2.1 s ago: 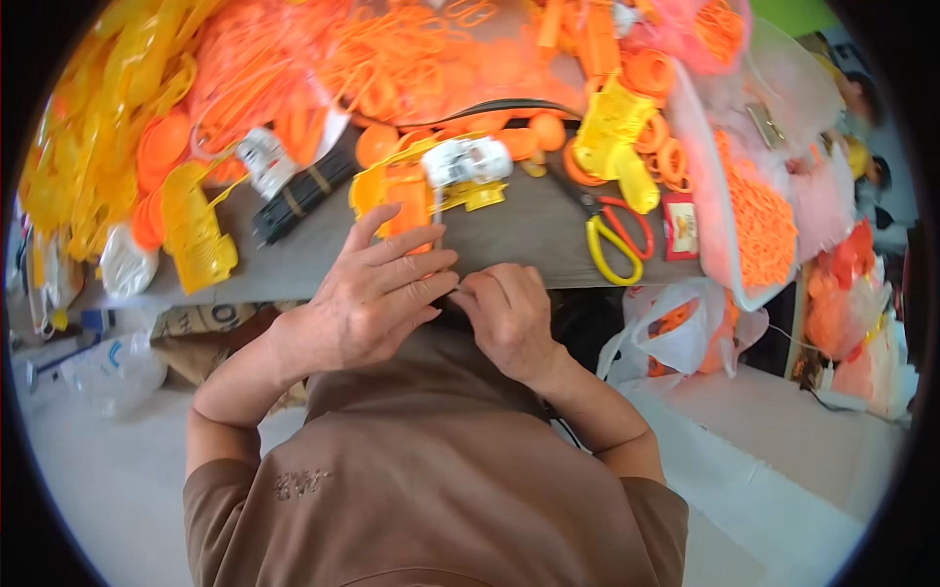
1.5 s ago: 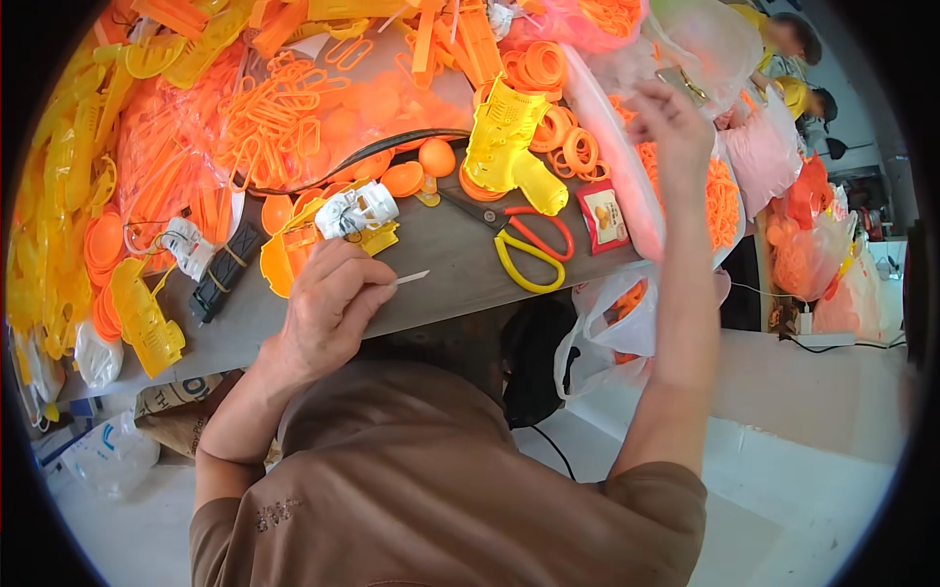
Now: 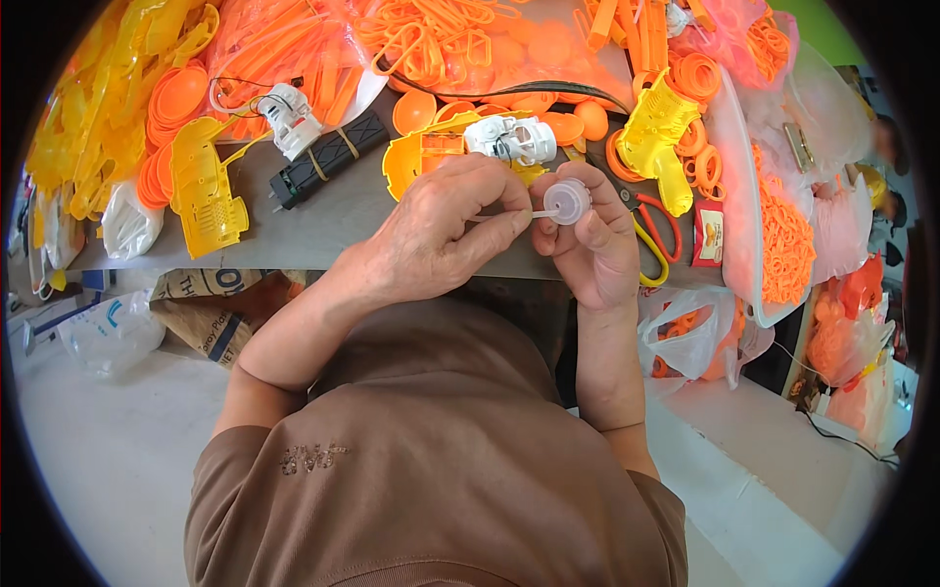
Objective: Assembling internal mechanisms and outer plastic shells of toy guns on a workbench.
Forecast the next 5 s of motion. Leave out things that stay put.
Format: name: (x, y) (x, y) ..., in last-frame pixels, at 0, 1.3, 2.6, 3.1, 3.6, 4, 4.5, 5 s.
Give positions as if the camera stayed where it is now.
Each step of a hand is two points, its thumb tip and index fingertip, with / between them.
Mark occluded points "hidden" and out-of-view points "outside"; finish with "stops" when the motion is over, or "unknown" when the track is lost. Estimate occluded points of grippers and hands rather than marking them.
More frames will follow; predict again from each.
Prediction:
thin translucent tube: (542, 214) (523, 204) hidden (573, 219) (571, 207) (546, 228) (548, 220) (543, 214)
translucent round plastic cap: (567, 201) (543, 209) hidden hidden (527, 190) (520, 191) (516, 182) (518, 174)
left hand: (516, 223)/(509, 215) (502, 209)/(504, 203) (545, 266)/(556, 243) (529, 221)/(544, 195) (518, 209)/(535, 168) (511, 209)/(535, 169) (510, 200)/(527, 173) (511, 183)/(527, 163)
right hand: (595, 217)/(562, 162) (540, 234)/(555, 175) (552, 254)/(550, 242) (600, 245)/(599, 243) (559, 188)/(541, 190) (544, 197)/(552, 199) (551, 189)/(541, 167) (554, 203)/(536, 176)

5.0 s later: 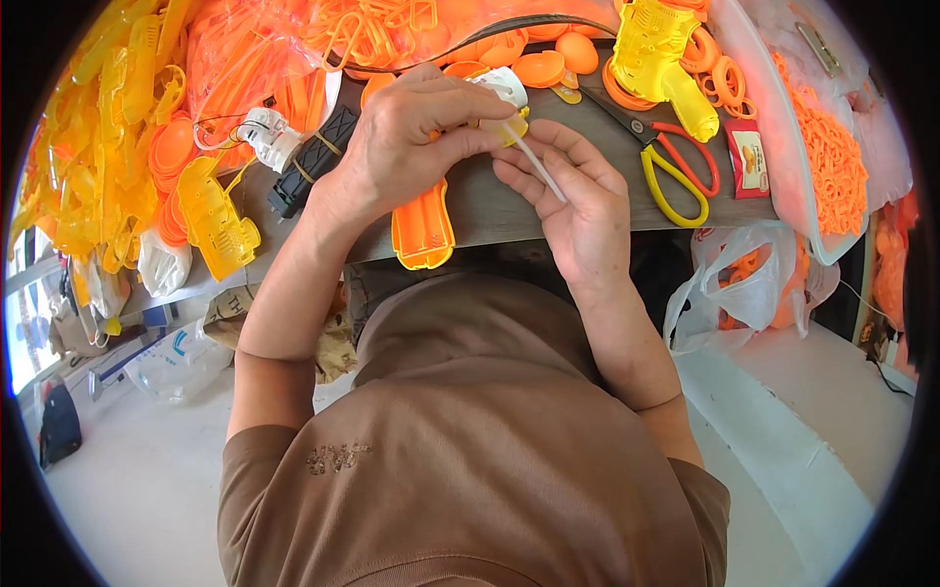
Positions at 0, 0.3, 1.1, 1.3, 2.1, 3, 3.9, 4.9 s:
thin translucent tube: (536, 164) (532, 165) (538, 155) (554, 159) hidden (536, 169) stops
translucent round plastic cap: (499, 128) (499, 125) (494, 125) (498, 137) (520, 141) hidden (519, 133) (519, 133)
left hand: (495, 139)/(506, 114) (498, 127)/(508, 103) (484, 136)/(499, 107) (476, 149)/(505, 114) (453, 208)/(419, 121) (458, 199)/(426, 111) (441, 203)/(409, 115) (503, 242)/(489, 160)
right hand: (553, 150)/(528, 126) (549, 162)/(524, 122) (535, 168)/(515, 120) (560, 161)/(534, 123) (519, 156)/(546, 98) (504, 103)/(501, 88) (682, 49)/(663, 15) (614, 203)/(599, 154)

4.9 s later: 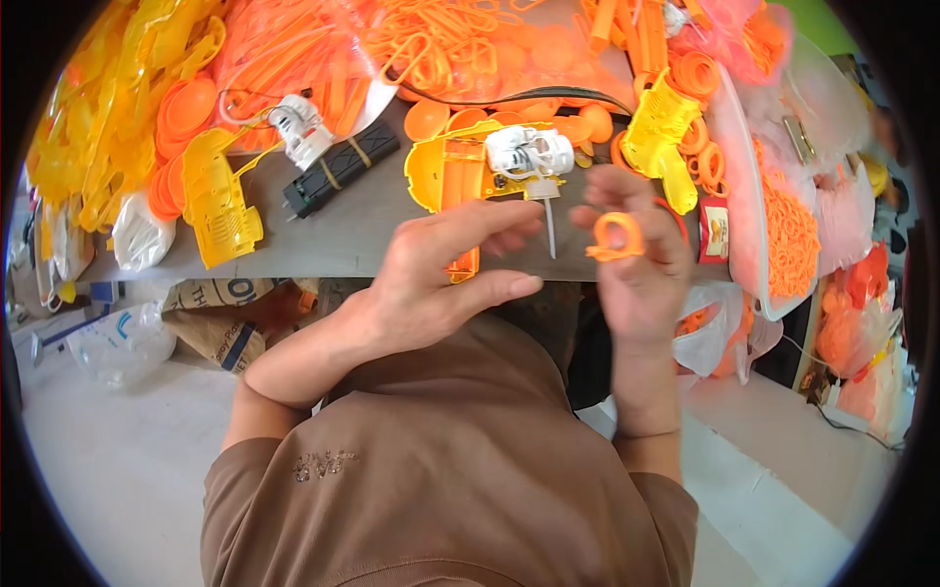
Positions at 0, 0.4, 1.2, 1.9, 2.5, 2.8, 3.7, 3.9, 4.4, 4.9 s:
orange ring trigger: (615, 238) (496, 269) (500, 203) stops
black battery pack with rubber bands: (342, 169) (342, 169) (342, 169) (342, 169) (359, 158) (362, 158) (437, 70) (445, 83) (447, 91) (441, 95)
left hand: (525, 281)/(531, 209) (472, 275)/(472, 257) (459, 241)/(477, 172) (470, 226)/(491, 191) (367, 196)/(371, 141) (355, 189)/(352, 137) (456, 63)/(443, 41) (457, 80)/(441, 53) (435, 104)/(413, 73) (419, 104)/(386, 60)
right hand: (627, 263)/(621, 223) (527, 315)/(542, 254) (512, 230)/(514, 215) (508, 229)/(518, 222) (492, 276)/(499, 226) (467, 293)/(468, 230) (459, 291)/(458, 238) (454, 296)/(454, 240) (446, 283)/(448, 236) (452, 278)/(445, 237)

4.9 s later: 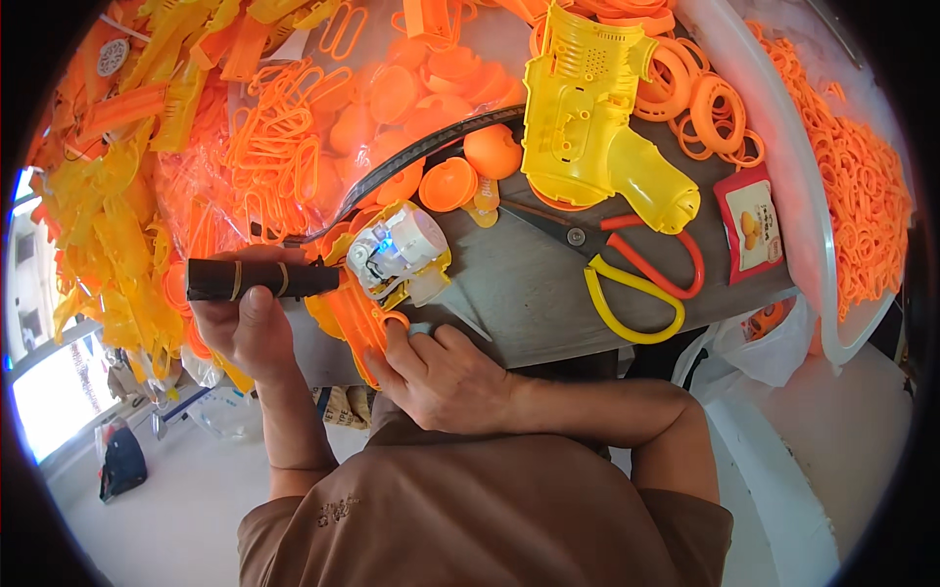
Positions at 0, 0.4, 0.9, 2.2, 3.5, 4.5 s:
black battery pack with rubber bands: (261, 279) (262, 274) (291, 331) (257, 340) stops
yellow toy gun cover shell: (228, 367) (228, 367) (228, 367) (232, 347) (242, 319) (372, 268)
left hand: (256, 293)/(229, 252) (260, 271)/(235, 239) (320, 321)/(293, 290) (238, 372)/(214, 353) (274, 355)/(204, 283) (379, 310)/(338, 237)
right hand: (399, 380)/(377, 347) (396, 373)/(378, 344) (414, 370)/(381, 339) (347, 397)/(301, 382) (318, 339)/(308, 306) (480, 277)/(486, 216)

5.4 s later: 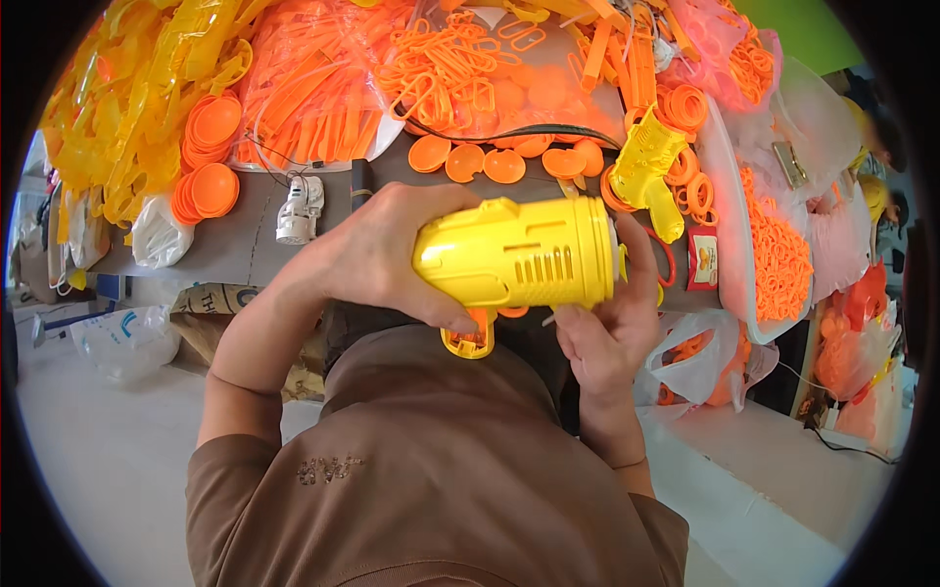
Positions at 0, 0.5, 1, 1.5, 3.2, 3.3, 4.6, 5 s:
yellow toy gun body with orange grip and white motor: (499, 279) (514, 308) (520, 282) (370, 212) (369, 199) (366, 194) (376, 177) (378, 187)
thin translucent tube: (549, 318) (533, 277) (513, 230) (489, 179) (448, 122) (438, 117) (448, 74) (468, 84)
orange ring trigger: (513, 310) (488, 279) (461, 247) (434, 215) (411, 184) (404, 177) (422, 150) (432, 164)
yellow toy gun cover shell: (511, 249) (527, 300) (539, 276) (337, 197) (340, 175) (336, 170) (348, 152) (350, 155)
orange domed end cap: (504, 166) (504, 166) (504, 166) (504, 166) (504, 166) (504, 166) (520, 202) (532, 232)
left hand: (469, 324)/(488, 211) (467, 325)/(489, 252) (492, 303)/(535, 204) (365, 264)/(383, 141) (338, 226)/(357, 151) (340, 215)/(355, 145) (361, 189)/(371, 126) (353, 207)/(380, 135)
right hand: (561, 305)/(622, 214) (537, 408)/(593, 221) (520, 318)/(589, 216) (516, 314)/(538, 199) (511, 236)/(504, 200) (529, 213)/(531, 182) (535, 206)/(510, 162) (523, 254)/(521, 188)

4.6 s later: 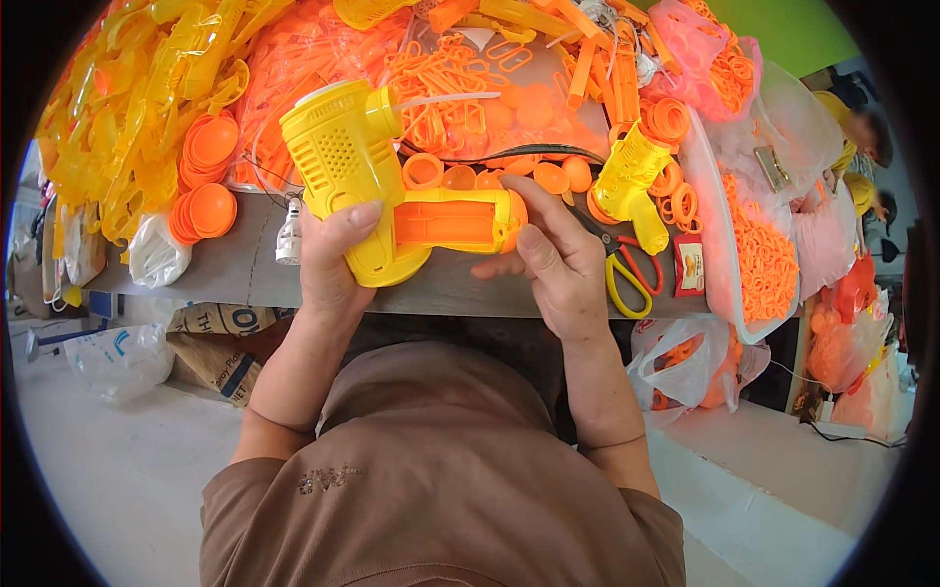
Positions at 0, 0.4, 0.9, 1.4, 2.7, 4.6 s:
yellow toy gun body with orange grip and white motor: (379, 198) (381, 207) (389, 261) (453, 269) (411, 336) (457, 263)
thin translucent tube: (448, 98) (466, 108) (485, 207) (559, 243) (478, 304) (517, 184)
orange ring trigger: (423, 172) (433, 184) (429, 268) (501, 286) (456, 341) (498, 248)
yellow toy gun cover shell: (352, 173) (354, 176) (367, 234) (443, 252) (401, 333) (441, 246)
orange domed end cap: (515, 220) (528, 249) (496, 343) (543, 340) (514, 370) (568, 290)
left hand: (367, 210)/(373, 147) (360, 227)/(381, 156) (359, 297)/(407, 208) (458, 320)/(467, 224) (403, 349)/(405, 268) (430, 228)/(451, 181)
right hand: (531, 224)/(506, 182) (521, 270)/(517, 207) (492, 374)/(476, 307) (564, 260)/(601, 181) (512, 286)/(508, 262) (649, 274)/(648, 262)

